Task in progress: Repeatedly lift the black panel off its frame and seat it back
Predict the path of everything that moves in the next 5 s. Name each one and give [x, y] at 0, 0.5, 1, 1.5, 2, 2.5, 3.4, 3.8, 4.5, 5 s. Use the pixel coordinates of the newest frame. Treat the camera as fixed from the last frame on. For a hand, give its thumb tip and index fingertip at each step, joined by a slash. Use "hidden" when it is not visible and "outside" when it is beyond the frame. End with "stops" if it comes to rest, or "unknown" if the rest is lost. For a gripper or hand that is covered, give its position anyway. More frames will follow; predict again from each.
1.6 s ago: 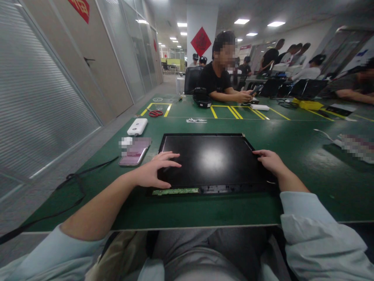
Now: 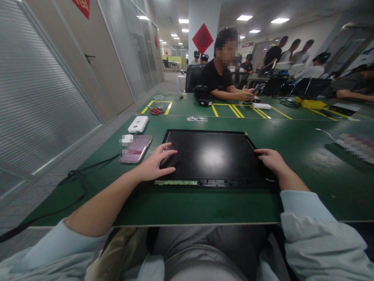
left hand: [174, 169]/[176, 154] [162, 155]/[165, 148] [162, 155]/[163, 145] [161, 155]/[161, 147] [160, 155]/[165, 149] [162, 153]/[161, 141] [167, 148]/[168, 143] [165, 148]/[170, 146] [172, 155]/[170, 147] [171, 154]/[171, 145]
right hand: [260, 158]/[253, 152] [259, 158]/[252, 152] [259, 158]/[253, 153] [260, 158]/[253, 152] [260, 159]/[253, 152] [260, 159]/[253, 153] [260, 159]/[253, 152] [260, 159]/[254, 152] [258, 157]/[254, 152] [254, 153]/[255, 150]

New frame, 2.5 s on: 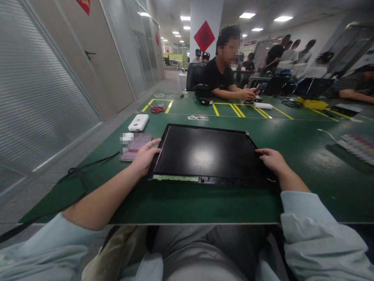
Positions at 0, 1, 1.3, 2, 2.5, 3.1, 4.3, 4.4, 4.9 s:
flat black panel: [209, 151] [209, 149] [209, 151] [209, 150] [210, 147] [211, 145] [253, 134] [268, 135] [281, 138]
left hand: [162, 151]/[161, 140] [167, 146]/[168, 142] [165, 147]/[170, 145] [172, 153]/[170, 146] [171, 153]/[171, 143] [169, 151]/[169, 144] [168, 155]/[169, 146] stops
right hand: [261, 159]/[254, 152] [260, 159]/[254, 152] [261, 159]/[254, 152] [258, 156]/[254, 152] [255, 153]/[256, 150] unknown

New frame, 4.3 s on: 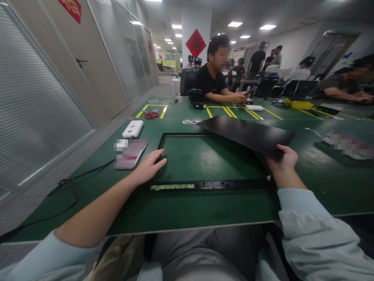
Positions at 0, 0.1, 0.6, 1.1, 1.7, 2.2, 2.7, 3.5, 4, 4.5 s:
flat black panel: [248, 134] [262, 135] [275, 138] [271, 137] [271, 137] [271, 136] [243, 135] [217, 148] [214, 150] [212, 151]
right hand: [276, 146]/[279, 144] [279, 146]/[285, 146] [277, 147]/[281, 148] [267, 149]/[273, 147] [265, 150]/[268, 147] [269, 147]/[274, 144] [264, 148]/[266, 143] unknown

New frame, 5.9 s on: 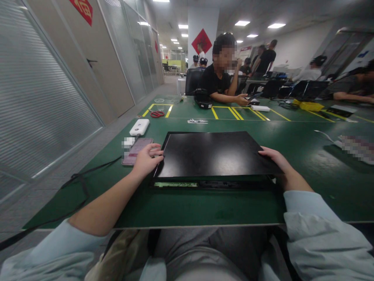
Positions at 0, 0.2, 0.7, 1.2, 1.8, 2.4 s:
left hand: [165, 158]/[160, 148] [164, 157]/[160, 148] [164, 157]/[162, 149] [161, 157]/[166, 150] [160, 158]/[166, 153] [161, 158]/[167, 156]

